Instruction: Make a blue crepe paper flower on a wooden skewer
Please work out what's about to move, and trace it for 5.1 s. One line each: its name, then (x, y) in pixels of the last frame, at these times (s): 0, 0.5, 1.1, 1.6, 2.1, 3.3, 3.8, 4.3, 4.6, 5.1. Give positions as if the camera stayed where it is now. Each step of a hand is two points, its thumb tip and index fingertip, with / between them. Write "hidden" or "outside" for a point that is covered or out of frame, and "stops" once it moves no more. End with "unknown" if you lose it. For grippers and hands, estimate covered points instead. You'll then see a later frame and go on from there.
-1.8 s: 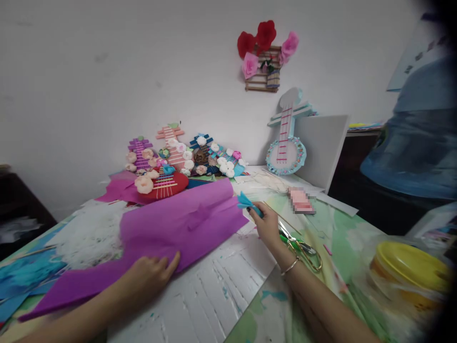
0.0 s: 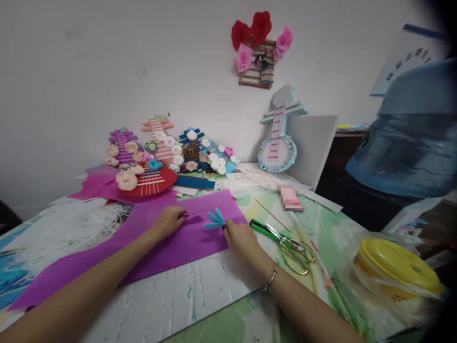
blue crepe paper flower: (217, 221) (212, 220) (189, 250) (172, 253) (185, 256) (190, 258) (188, 262) (187, 266) stops
wooden skewer: (273, 215) (273, 215) hidden hidden hidden (203, 240) (200, 238) (206, 242) (209, 241) (209, 241)
small purple crepe paper scrap: (191, 215) (76, 227) stops
left hand: (184, 215)/(187, 216) (155, 233)/(156, 226) (195, 240)/(188, 235) (177, 243)/(171, 233) (190, 244)/(192, 234) (190, 246)/(185, 245) (190, 247)/(193, 235) (190, 247)/(192, 241) stops
right hand: (226, 228)/(226, 229) (216, 228)/(217, 235) (236, 203)/(238, 205) unknown

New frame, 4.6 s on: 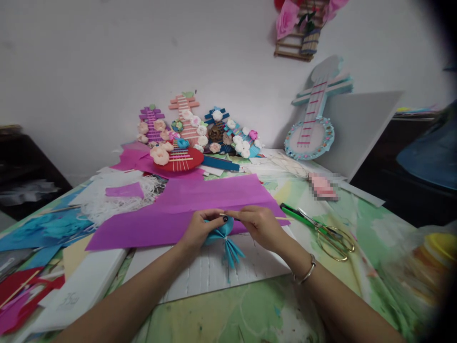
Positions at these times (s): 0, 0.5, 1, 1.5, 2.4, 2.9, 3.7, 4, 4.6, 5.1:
left hand: (229, 219)/(228, 215) (229, 222)/(230, 217) (225, 215)/(224, 222) (222, 212)/(224, 219) (227, 216)/(226, 217) (228, 220)/(229, 216) (231, 224)/(233, 220) (230, 223)/(232, 218) (229, 223)/(233, 218) (230, 226)/(232, 218)
right hand: (242, 218)/(224, 213) (240, 216)/(230, 215) (240, 218)/(228, 218) (239, 217)/(230, 218) (237, 213)/(237, 215) (237, 217)/(238, 218) stops

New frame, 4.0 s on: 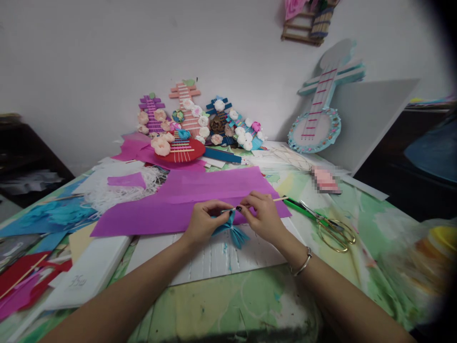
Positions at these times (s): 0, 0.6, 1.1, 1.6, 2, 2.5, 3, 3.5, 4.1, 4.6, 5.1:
blue crepe paper flower: (231, 226) (231, 226) (231, 224) (231, 220) (232, 217) (231, 217) (232, 214) (233, 214) (232, 218) stops
right hand: (241, 206)/(241, 210) (238, 208)/(241, 212) (236, 209)/(240, 210) (236, 209)/(241, 208) (238, 208)/(243, 214) (237, 208)/(241, 211) (238, 207)/(241, 210) (237, 208)/(235, 206) stops

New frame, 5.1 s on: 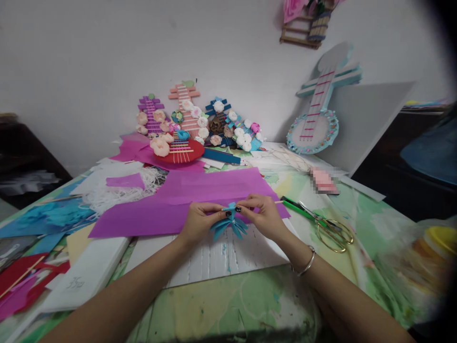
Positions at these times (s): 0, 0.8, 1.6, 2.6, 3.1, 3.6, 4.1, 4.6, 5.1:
blue crepe paper flower: (230, 219) (232, 216) (237, 219) (230, 225) (225, 221) (226, 209) stops
wooden skewer: (251, 206) (251, 207) (249, 211) (245, 215) stops
left hand: (232, 214)/(230, 212) (233, 216)/(229, 213) (236, 221)/(240, 219) (234, 217)/(232, 212) (235, 223)/(229, 209) (232, 214)/(226, 207) stops
right hand: (237, 207)/(233, 207) (236, 210)/(232, 208) (239, 208)/(239, 212) (237, 217)/(233, 218) (232, 217)/(233, 218) (234, 214)/(234, 213) (232, 216)/(238, 215) (234, 216)/(237, 215) (235, 212)/(231, 212)

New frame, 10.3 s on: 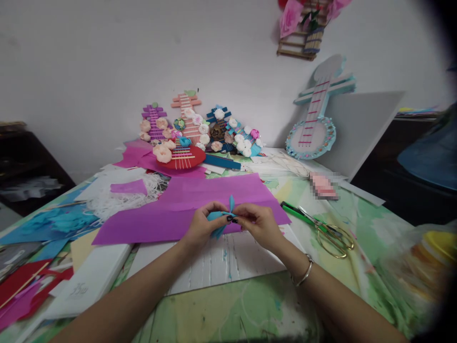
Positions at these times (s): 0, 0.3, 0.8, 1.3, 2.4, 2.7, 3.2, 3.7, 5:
blue crepe paper flower: (224, 217) (220, 217) (226, 221) (230, 237) (231, 241) (232, 241) (230, 234) (235, 235) (227, 239)
wooden skewer: (246, 218) (246, 218) (262, 203) (250, 214) (244, 219) (244, 220) (244, 221) (245, 218) (248, 217)
left hand: (232, 218)/(225, 213) (229, 214)/(222, 210) (232, 217)/(226, 214) (235, 217)/(232, 220) (237, 229)/(234, 218) (239, 232)/(232, 224) (236, 223)/(226, 218) (235, 230)/(231, 213) (235, 222)/(236, 218)
right hand: (234, 218)/(232, 216) (236, 218)/(233, 210) (247, 206)/(245, 204) (240, 220)/(243, 218) (234, 223)/(238, 220) (233, 223)/(237, 222) (234, 229)/(236, 220) (236, 226)/(238, 214) (242, 217)/(229, 211)

